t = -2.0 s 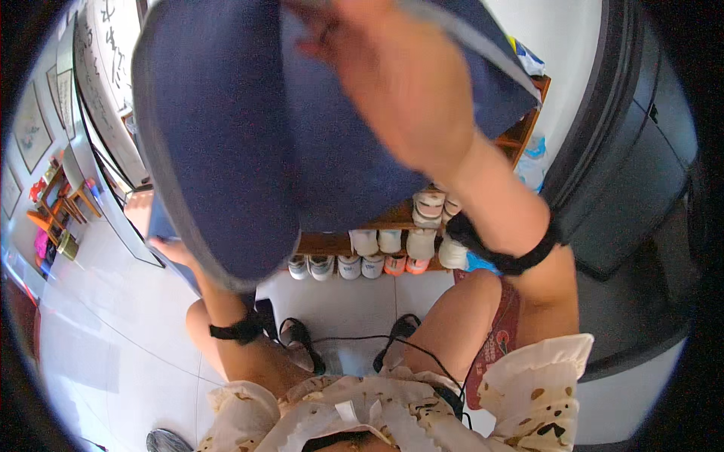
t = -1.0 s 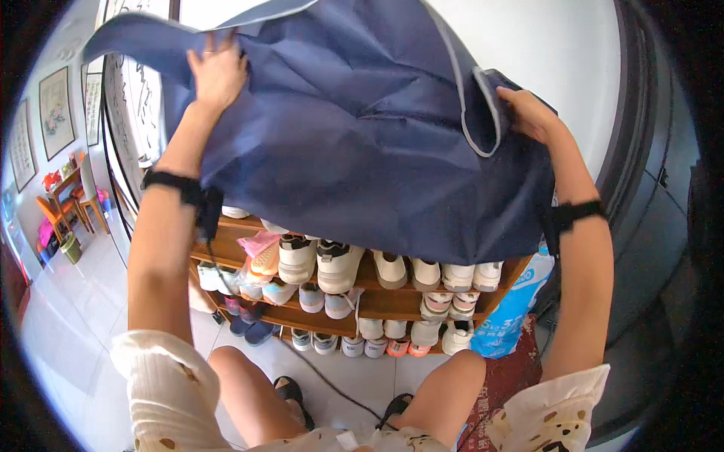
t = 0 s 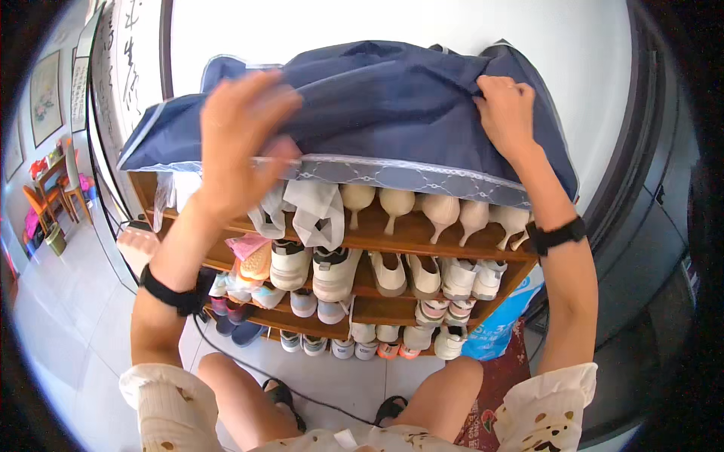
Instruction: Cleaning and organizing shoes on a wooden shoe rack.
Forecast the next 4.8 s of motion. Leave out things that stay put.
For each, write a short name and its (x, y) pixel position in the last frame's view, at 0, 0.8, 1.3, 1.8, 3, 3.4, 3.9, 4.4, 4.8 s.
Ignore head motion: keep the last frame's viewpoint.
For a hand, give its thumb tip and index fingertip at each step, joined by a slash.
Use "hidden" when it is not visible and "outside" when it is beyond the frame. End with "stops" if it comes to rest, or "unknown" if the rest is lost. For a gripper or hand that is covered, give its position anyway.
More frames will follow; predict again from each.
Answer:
navy fabric dust cover: (362, 113) (325, 128) (379, 156) stops
blue cleaning cloth: hidden hidden hidden hidden (428, 438) (426, 422) stops
left hand: (294, 141)/(289, 86) (303, 135)/(282, 118) (250, 136)/(233, 108) (316, 314)/(314, 302) (404, 361)/(408, 347) (390, 339)/(394, 329) (386, 323)/(389, 313) (392, 320)/(395, 316) (394, 341)/(396, 338)
right hand: (483, 98)/(482, 86) (471, 101)/(475, 83) (527, 183)/(541, 157) (463, 357)/(450, 356) (414, 372)/(401, 368) (408, 412)/(421, 394) (399, 436)/(410, 422) (478, 316)/(484, 309) (514, 223)/(525, 223)

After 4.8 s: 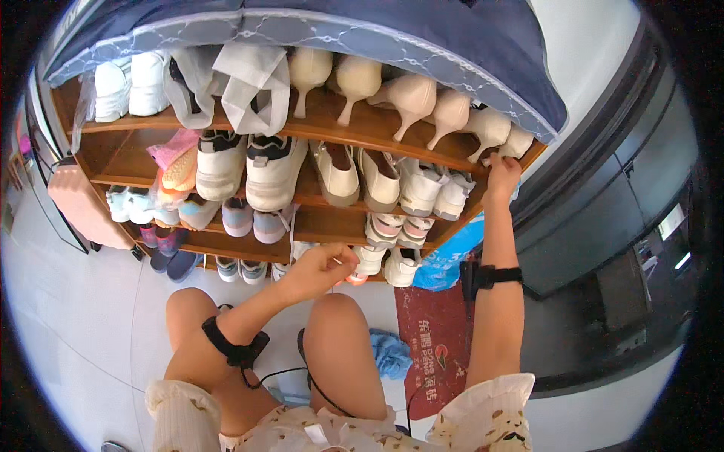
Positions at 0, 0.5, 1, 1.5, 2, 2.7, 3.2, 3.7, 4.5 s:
cream high heel with bow: (489, 129) (489, 129) (489, 129) (489, 129) (489, 129) (489, 129) (489, 129) (489, 129) (479, 114)
left hand: (351, 264)/(353, 261) (344, 274)/(345, 270) (351, 271)/(353, 268) (351, 268)/(353, 264) (402, 155)/(385, 127) (437, 89)/(403, 71) (434, 105)/(401, 73) (440, 158)/(428, 128) (495, 121)/(459, 94)
right hand: (490, 147)/(501, 151) (505, 134)/(522, 144) (503, 138)/(519, 147) (452, 132)/(469, 126) (432, 109)/(463, 101) (449, 96)/(449, 94) (443, 99)/(446, 96) (498, 150)/(512, 155) (505, 120)/(506, 118)

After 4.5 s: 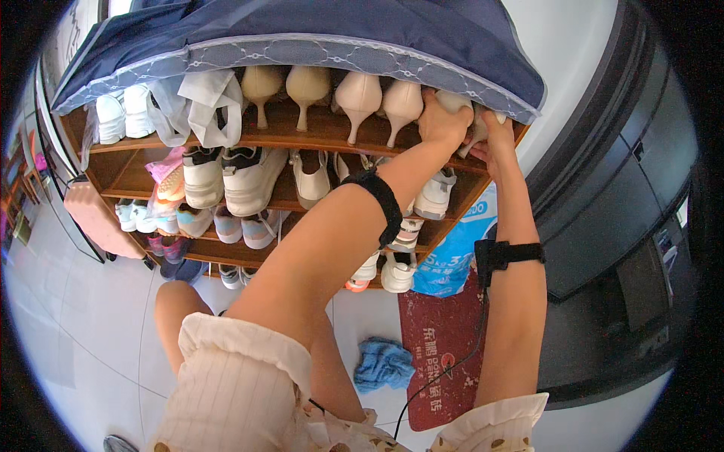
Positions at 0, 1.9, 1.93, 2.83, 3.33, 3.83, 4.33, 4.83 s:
cream high heel with bow: (452, 104) (378, 240) (375, 241) (281, 332) stops
cream high heel with bow: (484, 124) (465, 134) (465, 139) hidden hidden hidden hidden hidden
pale pink stiletto: (403, 104) (403, 104) (403, 104) (403, 104) (403, 104) (403, 104) (412, 108) (423, 120)
left hand: (471, 108)/(432, 87) (376, 302)/(352, 279) (371, 302)/(347, 278) (269, 338)/(274, 322) (274, 357)/(271, 352) (292, 293)/(287, 281) (282, 262)/(286, 257) (284, 260)/(286, 257)
right hand: (483, 107)/(489, 106) (493, 141)/(479, 131) (498, 149)/(482, 137) (371, 350)/(381, 335) (342, 354)/(343, 345) (414, 232)/(434, 215) (418, 89)/(437, 86) (467, 110)/(464, 107)

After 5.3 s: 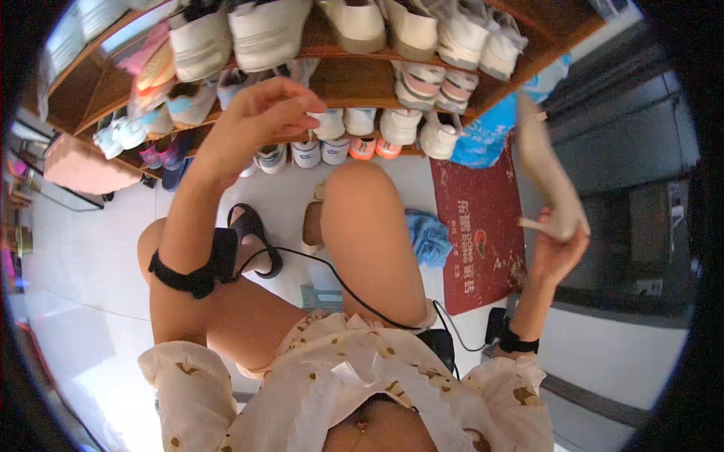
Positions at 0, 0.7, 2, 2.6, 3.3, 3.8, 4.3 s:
pale pink stiletto: (549, 175) (448, 273) (457, 277) stops
pale pink stiletto: outside outside outside (504, 254) (463, 307) stops
left hand: (304, 96)/(311, 99) (328, 104)/(333, 110) (353, 104)/(358, 103) (294, 78)/(315, 83) (326, 86)/(337, 87) (330, 70)/(335, 74) (333, 77)/(335, 76)
right hand: (578, 218)/(567, 200) (446, 277)/(466, 264) outside (516, 263)/(523, 257) (487, 256)/(503, 252) outside outside

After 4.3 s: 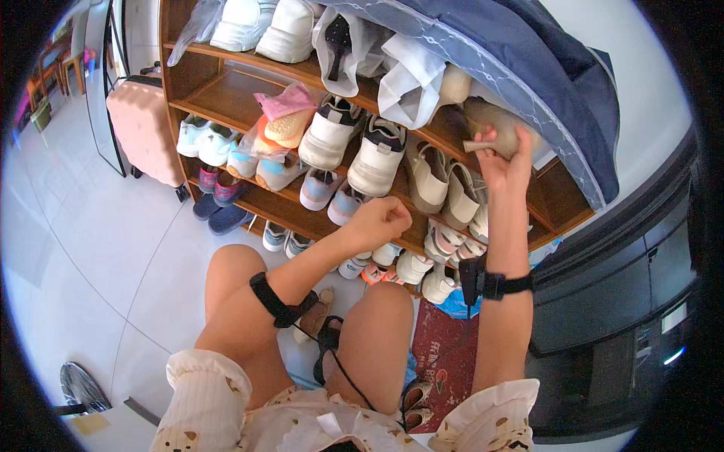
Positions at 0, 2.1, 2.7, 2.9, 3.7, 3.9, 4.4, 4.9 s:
tan high heel with bow: (493, 127) (255, 276) (229, 287) (269, 269) (254, 273) (250, 277) (277, 280) (279, 295)
tan high heel with bow: (454, 86) (459, 88) (462, 130) (515, 241) (280, 292) (278, 290) (268, 295) (258, 294)
left hand: (405, 221)/(404, 219) (254, 288)/(249, 288) (262, 306)/(259, 302) (264, 283)/(265, 290) (251, 294)/(244, 293) (250, 298)/(242, 296) (272, 312)/(265, 311) (244, 295)/(244, 302)
right hand: (516, 121)/(503, 122) (449, 96)/(483, 81) (523, 150)/(501, 142) (543, 291)/(530, 259) (274, 308)/(287, 298) (268, 312)/(282, 301) (271, 311)/(286, 305) (256, 314)/(259, 295)

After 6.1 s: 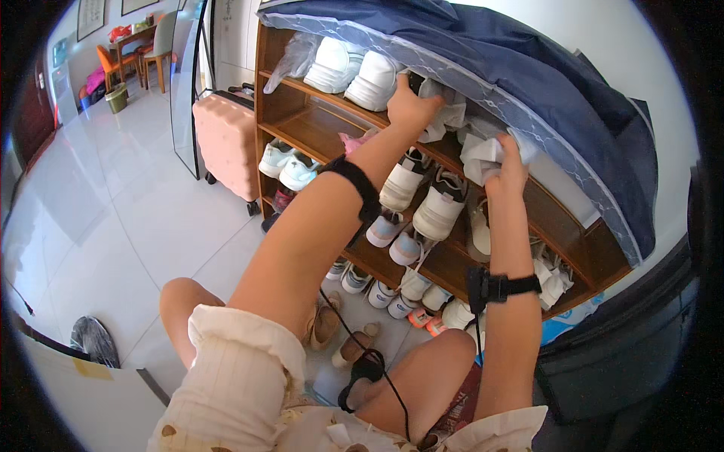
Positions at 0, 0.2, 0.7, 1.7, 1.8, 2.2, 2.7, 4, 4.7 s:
shoe in white dust bag: (486, 153) (502, 188) (390, 271) (291, 292) (287, 293) (261, 288) stops
black heel in white dust bag: (439, 111) (432, 116) (273, 224) (264, 284) (260, 284) hidden hidden hidden (233, 274)
chunky white sneaker: (374, 80) (374, 80) (374, 80) (374, 80) (374, 80) (374, 80) (383, 76) (436, 111) (411, 151)
chunky white sneaker: (334, 66) (334, 66) (334, 66) (334, 66) (334, 66) (334, 66) (346, 57) (346, 56) (221, 137)
left hand: (441, 101)/(409, 75) (435, 107)/(396, 86) (261, 234)/(252, 216) (265, 305)/(250, 296) (263, 302)/(249, 296) (297, 144)/(271, 126) (357, 78)/(320, 57) (360, 54)/(328, 61) (206, 147)/(191, 132)
right hand: (499, 132)/(512, 133) (522, 177)/(521, 175) (416, 306)/(419, 289) (279, 319)/(290, 299) (280, 319)/(288, 299) (346, 165)/(372, 141) (358, 83)/(414, 85) (468, 109)/(454, 112) (446, 178)/(439, 166)

